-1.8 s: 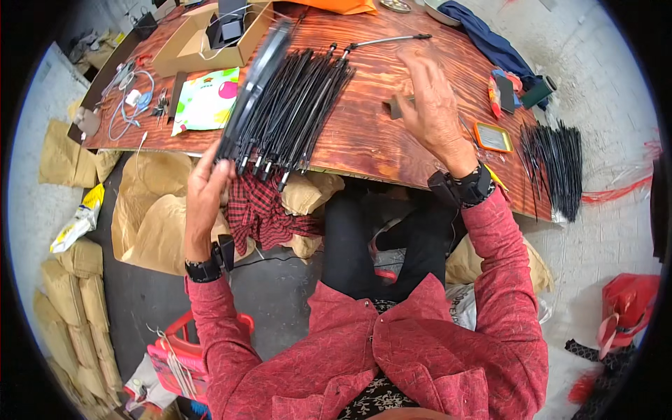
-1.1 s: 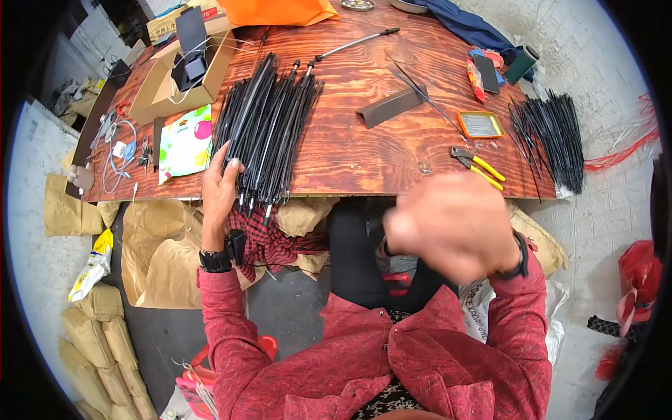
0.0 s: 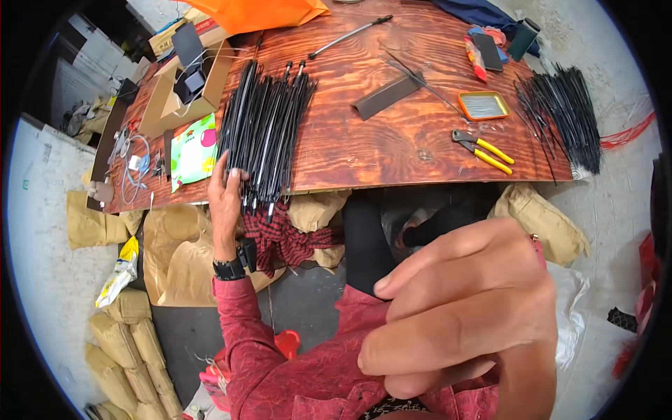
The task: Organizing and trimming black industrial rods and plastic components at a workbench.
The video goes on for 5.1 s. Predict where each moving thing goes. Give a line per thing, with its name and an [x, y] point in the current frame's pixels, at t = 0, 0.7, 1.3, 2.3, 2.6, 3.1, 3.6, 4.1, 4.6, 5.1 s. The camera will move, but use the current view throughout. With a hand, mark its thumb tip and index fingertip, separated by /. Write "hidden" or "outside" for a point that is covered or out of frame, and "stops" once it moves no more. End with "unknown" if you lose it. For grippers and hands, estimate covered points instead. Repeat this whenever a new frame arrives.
folded black umbrella frame: [237, 121] [243, 122] [239, 122] [369, 117] [286, 157] [257, 125] [248, 124] [245, 129] stops
bunch of thin black umbrella ribs: [536, 115] [536, 115] [536, 115] [536, 115] [536, 115] [536, 115] [536, 115] [529, 113] [526, 102] [520, 92]
left hand: [234, 173]/[228, 155] [238, 161]/[232, 140] [229, 161]/[222, 141] [198, 172]/[220, 155] [285, 157]/[296, 143] [261, 130]/[248, 103] [239, 131]/[243, 104] [342, 111]/[343, 87] [400, 141]/[398, 127] [407, 147]/[405, 137]
right hand: [454, 395]/[472, 410] [440, 217]/[419, 191] [463, 202]/[449, 185] [387, 169]/[389, 163] [317, 219]/[315, 189] [398, 208]/[394, 196] [459, 207]/[455, 199] [540, 127]/[555, 122] [535, 115]/[549, 108] [534, 108]/[535, 110]

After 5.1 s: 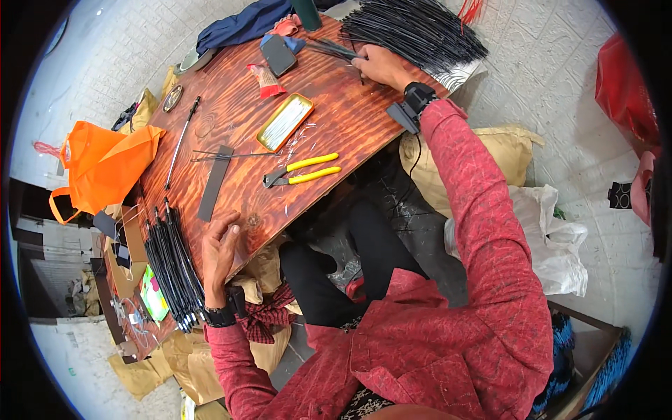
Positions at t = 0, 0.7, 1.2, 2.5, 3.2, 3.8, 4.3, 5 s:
bunch of thin black umbrella ribs: [342, 54] [336, 73] [263, 114] [218, 172] [217, 211] [272, 209] [285, 214] [289, 235]
left hand: [238, 229]/[238, 217] [296, 179]/[293, 159] [258, 117]/[270, 108] [209, 206]/[212, 192] [201, 212]/[208, 203] [234, 234]/[225, 222] [273, 267]/[279, 258] [305, 261]/[310, 261]
right hand: [351, 62]/[360, 60] [340, 88]/[350, 84] [282, 141]/[281, 143] [238, 217]/[234, 208] [271, 252]/[281, 264] [313, 244]/[318, 254] [330, 249]/[335, 259] [324, 274]/[330, 277]

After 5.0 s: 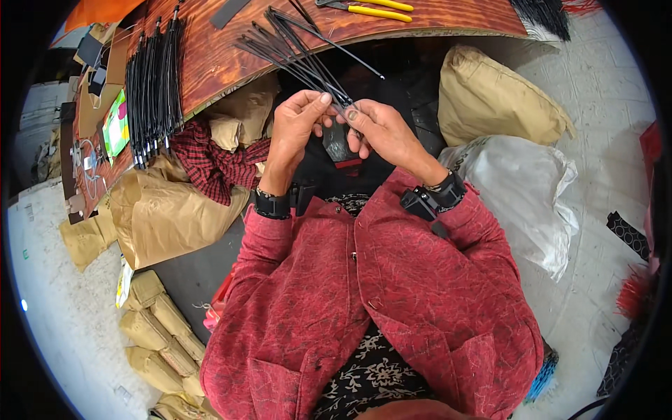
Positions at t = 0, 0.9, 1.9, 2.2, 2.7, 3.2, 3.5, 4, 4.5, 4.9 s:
bunch of thin black umbrella ribs: [310, 71] [312, 71] outside outside outside outside outside outside outside outside
left hand: [326, 96]/[329, 100] [313, 94]/[316, 98] [251, 44]/[267, 31] [275, 33]/[282, 17] outside outside outside outside outside outside
right hand: [346, 116]/[347, 125] [356, 109]/[349, 120] [348, 64]/[328, 68] [320, 71]/[313, 69] [311, 59]/[311, 65] [265, 22]/[264, 23] outside/[274, 3] [298, 8]/[305, 16] stops

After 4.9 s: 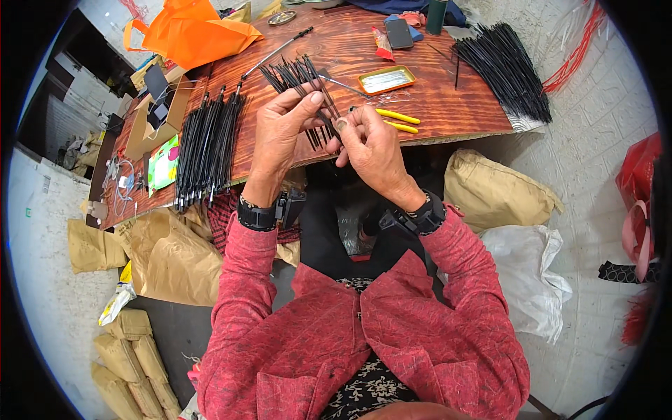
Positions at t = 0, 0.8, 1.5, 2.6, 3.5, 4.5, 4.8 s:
bunch of thin black umbrella ribs: [309, 102] [315, 99] [313, 121] [329, 151] [332, 143] [324, 140] [322, 137]
left hand: [316, 96]/[320, 84] [318, 99]/[328, 89] [334, 86]/[350, 67] [338, 141]/[351, 136] [322, 133]/[333, 107] [316, 120]/[318, 104] [308, 115]/[307, 101]
right hand: [340, 124]/[345, 129] [342, 124]/[345, 129] [321, 103]/[315, 127] [356, 190]/[355, 185] [320, 129]/[325, 121] [316, 131]/[325, 118] [315, 127]/[320, 117]

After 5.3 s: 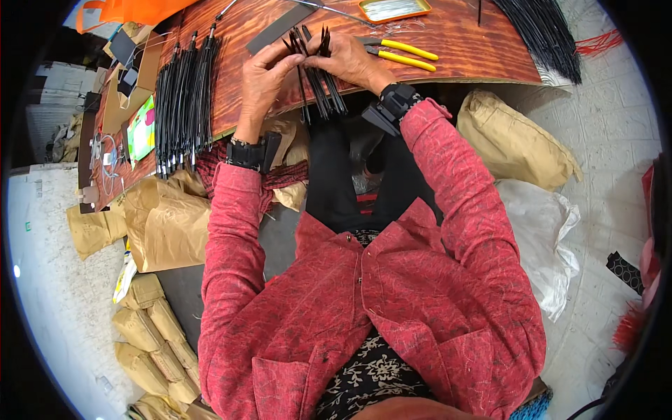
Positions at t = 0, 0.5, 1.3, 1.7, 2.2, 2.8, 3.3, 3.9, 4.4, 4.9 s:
bunch of thin black umbrella ribs: [316, 76] [317, 75] [312, 73] [313, 71] [312, 69] [314, 65] [311, 72] [315, 72] [310, 58] [310, 59]
left hand: [295, 57]/[295, 47] [302, 58]/[301, 46] [296, 56]/[296, 47] [298, 57]/[297, 47] [298, 56]/[298, 44] [298, 51]/[297, 40] [294, 55]/[293, 46] [277, 54]/[275, 38] [297, 48]/[296, 44] [300, 45]/[293, 32]
right hand: [308, 61]/[312, 53] [306, 61]/[310, 49] [315, 53]/[315, 44] [308, 55]/[309, 45] [310, 44]/[309, 38] [312, 45]/[313, 40] [307, 62]/[310, 52] [327, 64]/[329, 55] [310, 43]/[312, 38] [304, 44]/[306, 39]

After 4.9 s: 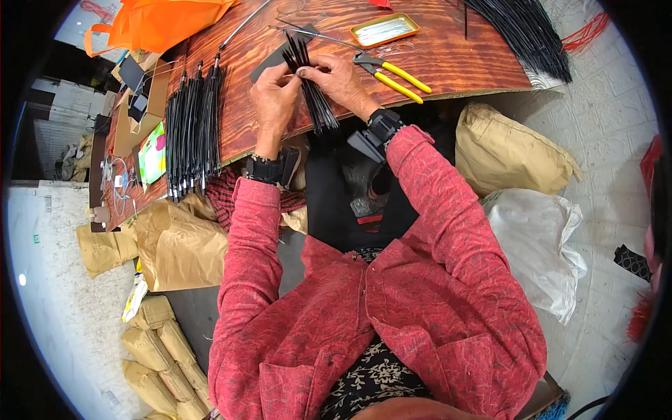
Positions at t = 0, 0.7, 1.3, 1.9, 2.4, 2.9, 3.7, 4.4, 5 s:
bunch of thin black umbrella ribs: [310, 86] [312, 95] [313, 96] [315, 98] [319, 97] stops
left hand: [299, 73]/[292, 60] [298, 73]/[295, 69] [296, 67]/[296, 60] [299, 67]/[300, 55] [310, 64]/[310, 56] [308, 66]/[309, 54] [304, 59]/[306, 51] [309, 60]/[311, 51] [311, 63]/[311, 50]
right hand: [303, 71]/[305, 66] [304, 80]/[308, 75] [305, 78]/[306, 75] [303, 83]/[303, 78] [311, 81]/[311, 80] [314, 82]/[316, 78] [376, 62]/[377, 54] [374, 18]/[375, 14] [322, 45]/[315, 43]

